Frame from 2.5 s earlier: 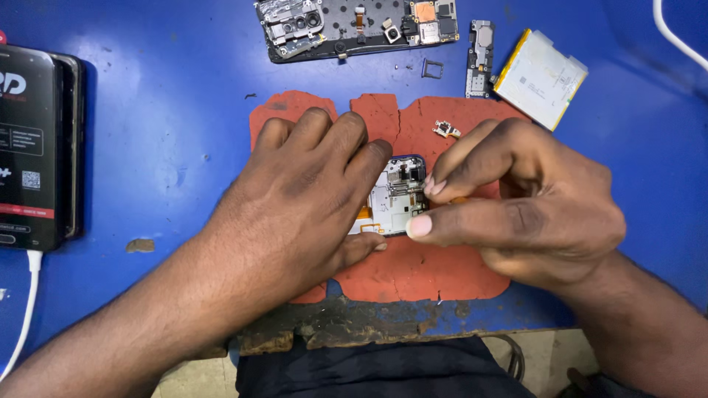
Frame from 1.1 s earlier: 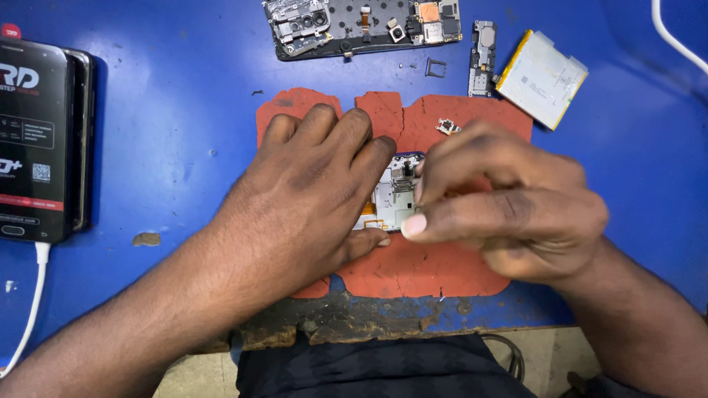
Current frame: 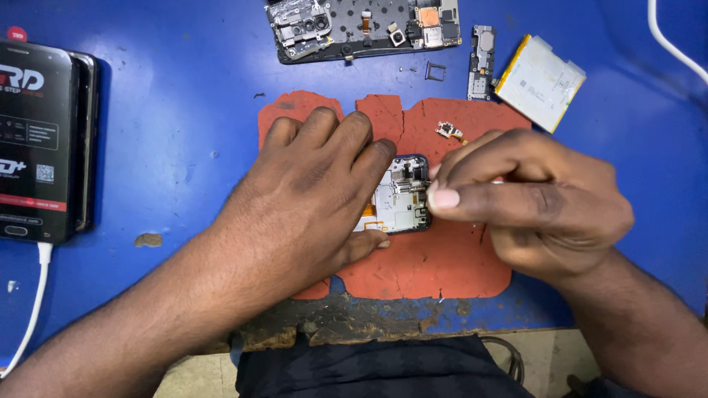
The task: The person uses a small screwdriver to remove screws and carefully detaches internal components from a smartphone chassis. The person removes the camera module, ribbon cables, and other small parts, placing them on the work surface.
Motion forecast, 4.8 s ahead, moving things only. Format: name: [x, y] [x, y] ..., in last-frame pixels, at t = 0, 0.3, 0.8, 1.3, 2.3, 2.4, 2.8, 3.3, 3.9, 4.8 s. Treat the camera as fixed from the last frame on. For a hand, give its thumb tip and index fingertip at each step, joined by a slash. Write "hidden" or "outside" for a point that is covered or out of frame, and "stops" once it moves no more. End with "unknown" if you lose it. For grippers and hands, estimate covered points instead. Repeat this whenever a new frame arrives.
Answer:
gold precision screwdriver: [434, 189] [435, 186] [448, 182] [447, 181] [446, 184] [446, 183] [443, 186] [439, 189] [438, 187] [489, 159]
left hand: [379, 251]/[378, 157] [380, 253]/[379, 157] [377, 254]/[378, 158] [379, 253]/[378, 156] [380, 255]/[379, 157] [379, 254]/[381, 159] [376, 252]/[375, 164] [374, 253]/[378, 160] [379, 254]/[381, 156] [382, 180]/[374, 172]
right hand: [465, 174]/[441, 194] [471, 169]/[448, 181] [505, 166]/[484, 156] [494, 166]/[481, 163] [487, 159]/[476, 165] [484, 160]/[475, 163] [459, 190]/[443, 206] [475, 168]/[448, 197] [482, 179]/[462, 179] [496, 137]/[511, 113]

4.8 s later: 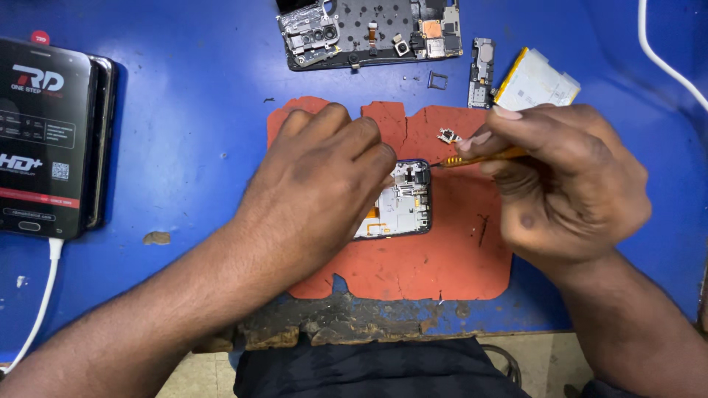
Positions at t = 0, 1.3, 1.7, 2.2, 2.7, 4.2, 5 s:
gold precision screwdriver: [487, 157] hidden [439, 168] hidden hidden hidden [469, 166]
left hand: [385, 178]/[378, 171] [376, 170]/[371, 165] [374, 169]/[367, 164] stops
right hand: [493, 138]/[507, 112] [475, 175]/[450, 167] [455, 169]/[442, 177] [439, 176]/[434, 169] [427, 206]/[419, 170] [474, 188]/[414, 174] [468, 186]/[424, 181]

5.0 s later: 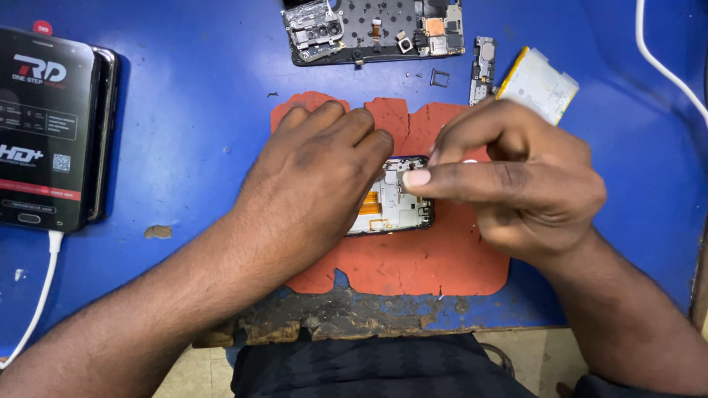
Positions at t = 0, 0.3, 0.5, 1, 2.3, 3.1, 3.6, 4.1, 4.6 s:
gold precision screwdriver: [469, 161] [480, 155] [481, 163] [488, 161] [463, 160] [499, 135] [488, 141] hidden hidden
right hand: [467, 183]/[426, 175] [471, 166]/[429, 161] [447, 168]/[432, 168] [459, 165]/[434, 166] [460, 144]/[472, 123] [461, 157]/[522, 101] [456, 155]/[501, 109] [444, 174]/[449, 165] [464, 159]/[449, 150]

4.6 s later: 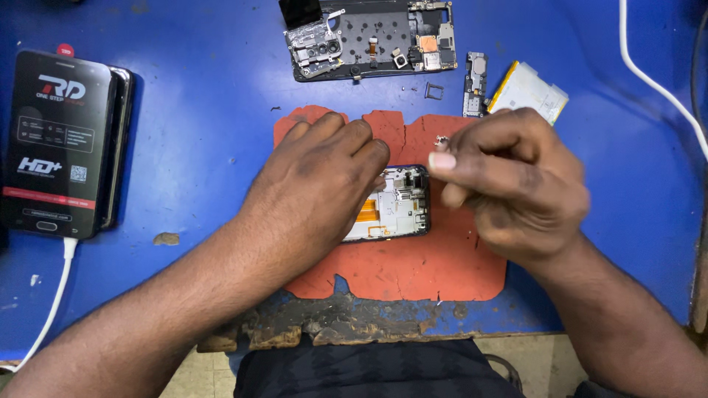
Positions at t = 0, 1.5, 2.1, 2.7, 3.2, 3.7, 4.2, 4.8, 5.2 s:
gold precision screwdriver: hidden [537, 144] [526, 145] [533, 138] [512, 150] [499, 154] [484, 158] [467, 164] [449, 169]
smartphone chassis with orange ribbon cables: [382, 205] [353, 204] [353, 204] [353, 204] [393, 205] [400, 202] [393, 214] [385, 218] [383, 219]
left hand: [376, 178]/[372, 166] [341, 111]/[349, 103] [370, 86]/[376, 87] [356, 166]/[354, 163] [383, 260]/[382, 170] [395, 241]/[386, 172] [383, 194]/[399, 171] [368, 196]/[385, 181] [375, 194]/[380, 183]
right hand: [458, 165]/[441, 155] [528, 152]/[584, 123] [511, 149]/[564, 124] [517, 147]/[582, 111] [497, 156]/[547, 114] [489, 157]/[527, 111] [472, 164]/[511, 124] [459, 168]/[492, 133] [442, 172]/[471, 141]

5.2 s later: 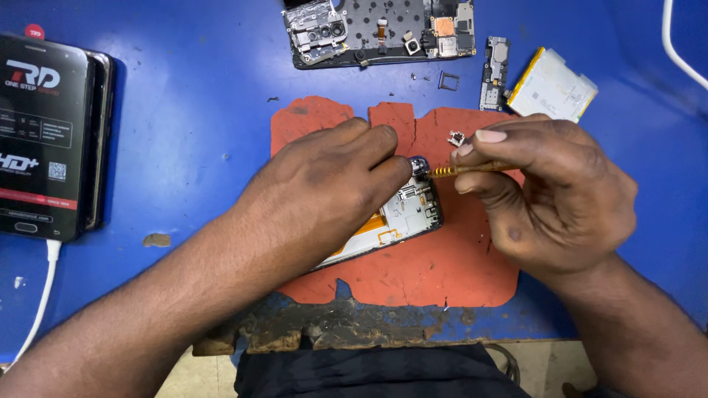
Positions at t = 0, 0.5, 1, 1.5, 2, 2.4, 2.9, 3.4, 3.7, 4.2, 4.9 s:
gold precision screwdriver: [467, 169] [443, 180] [440, 174] [438, 169] [439, 169] [439, 174] [507, 163] [485, 152] [475, 163] [428, 181] [427, 172]
left hand: [383, 193]/[389, 181] [383, 196]/[384, 186] [382, 193]/[387, 181] [381, 191]/[384, 183] [379, 191]/[387, 181] [379, 193]/[382, 185] [390, 186]/[393, 179] [389, 202]/[401, 190] [384, 199]/[387, 191] [389, 204]/[385, 194] [390, 197]/[392, 187]
right hand: [458, 171]/[495, 140] [436, 181]/[471, 151] [436, 180]/[426, 164] [475, 154]/[451, 143] [460, 161]/[442, 141] [478, 161]/[464, 141] [503, 153]/[547, 113] [479, 143]/[507, 110] [463, 154]/[481, 122] [426, 192]/[428, 184] [456, 177]/[443, 152]

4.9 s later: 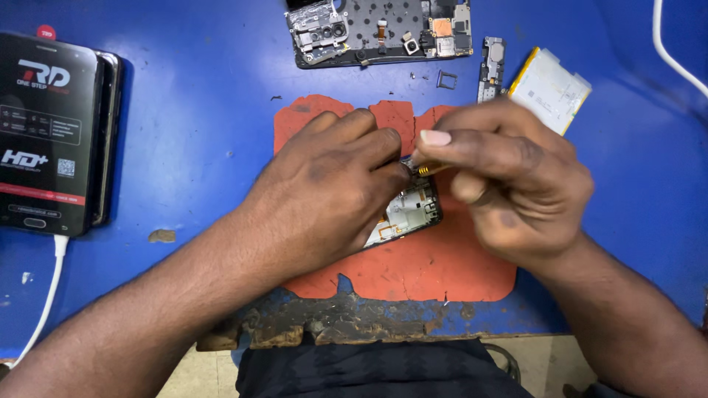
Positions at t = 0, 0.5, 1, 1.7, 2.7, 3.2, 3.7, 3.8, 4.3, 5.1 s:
gold precision screwdriver: [428, 169] [427, 173] [439, 171] [563, 141] [563, 141] [512, 142] [482, 151] [481, 150] [441, 195] [412, 208]
smartphone chassis with orange ribbon cables: [399, 213] [399, 211] [396, 212] [363, 215] [363, 215] [400, 215] [396, 217] [395, 217] [393, 218] [385, 217]
left hand: [392, 195]/[393, 185] [391, 193]/[391, 186] [398, 187]/[393, 180] [359, 122]/[364, 114] [328, 78]/[349, 61] [384, 196]/[413, 176] [384, 186]/[402, 169] [384, 186]/[401, 169] [367, 188]/[400, 167] [376, 188]/[398, 165]
right hand: [457, 175]/[445, 149] [447, 160]/[432, 148] [481, 159]/[475, 136] [572, 134]/[631, 103] [559, 134]/[619, 101] [511, 139]/[562, 107] [486, 140]/[517, 116] [485, 142]/[518, 115] [464, 183]/[489, 167] [438, 205]/[418, 219]

